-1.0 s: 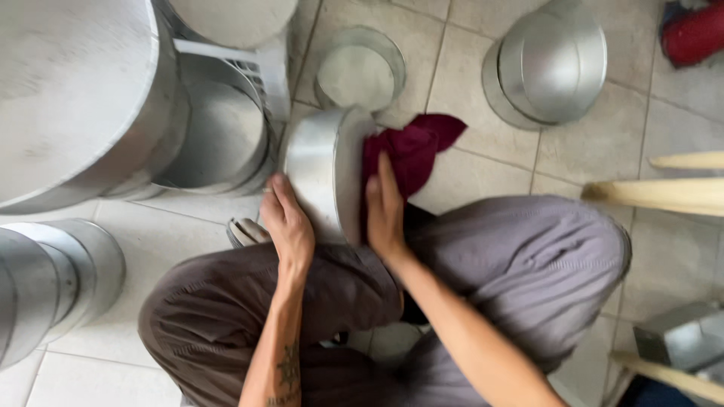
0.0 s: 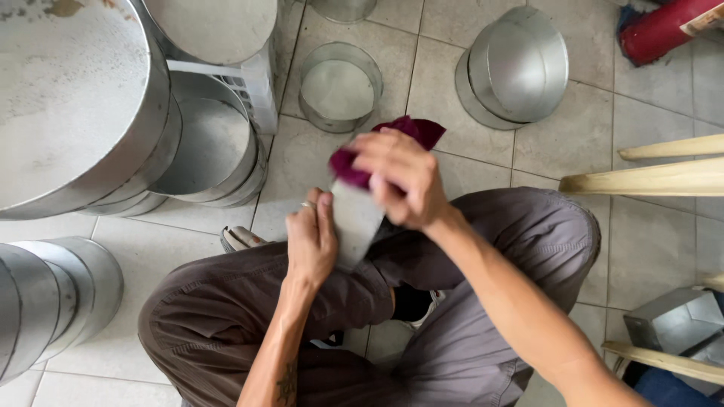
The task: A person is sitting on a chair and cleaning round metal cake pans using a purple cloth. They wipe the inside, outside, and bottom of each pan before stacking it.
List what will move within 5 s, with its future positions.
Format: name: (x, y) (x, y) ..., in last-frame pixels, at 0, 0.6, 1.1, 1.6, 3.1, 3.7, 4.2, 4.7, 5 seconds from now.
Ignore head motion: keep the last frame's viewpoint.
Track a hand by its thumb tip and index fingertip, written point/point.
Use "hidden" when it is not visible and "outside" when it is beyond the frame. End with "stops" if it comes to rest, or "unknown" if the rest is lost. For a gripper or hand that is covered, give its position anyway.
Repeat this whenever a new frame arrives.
round metal cake pan: (356, 220) (363, 213) (393, 196) (372, 222) (375, 213) (365, 211) (377, 190) (334, 198) (335, 197)
purple cloth: (387, 147) (408, 150) (445, 153) (464, 155) (464, 156) (457, 156) (460, 162) (498, 157) (362, 168)
left hand: (323, 202)/(331, 223) (293, 212)/(303, 237) (371, 167)/(353, 187) (278, 186)/(275, 208) (271, 166)/(265, 194) (261, 165)/(261, 193) (325, 160)/(292, 135) (287, 218)/(272, 158) (280, 202)/(263, 162)
right hand: (371, 180)/(353, 169) (393, 142)/(385, 162) (404, 137)/(414, 169) (418, 145)/(433, 176) (432, 158)/(438, 175) (449, 151)/(429, 159) (394, 247)/(409, 234) (533, 136)/(526, 138) (367, 193)/(346, 142)

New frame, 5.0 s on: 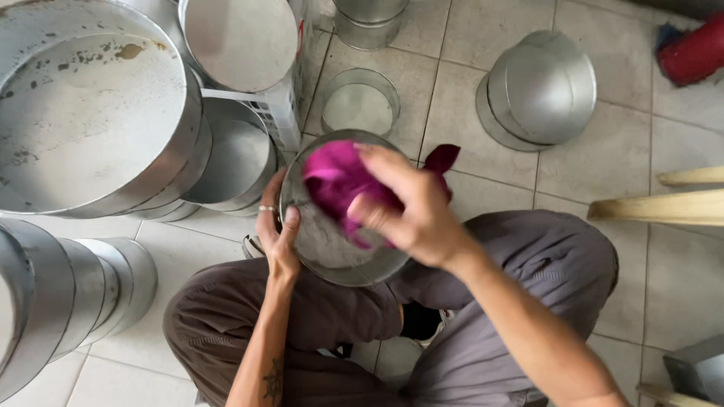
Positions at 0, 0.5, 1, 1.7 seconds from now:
round metal cake pan: (345, 213) (343, 217) (353, 229) (334, 217)
purple cloth: (362, 187) (361, 200) (391, 222) (376, 230)
left hand: (292, 215)/(283, 178) (300, 226)/(287, 185) (314, 235)/(305, 190) (296, 231)/(281, 192)
right hand: (362, 210)/(351, 162) (340, 204)/(327, 173) (326, 193)/(326, 178) (307, 258)/(291, 240)

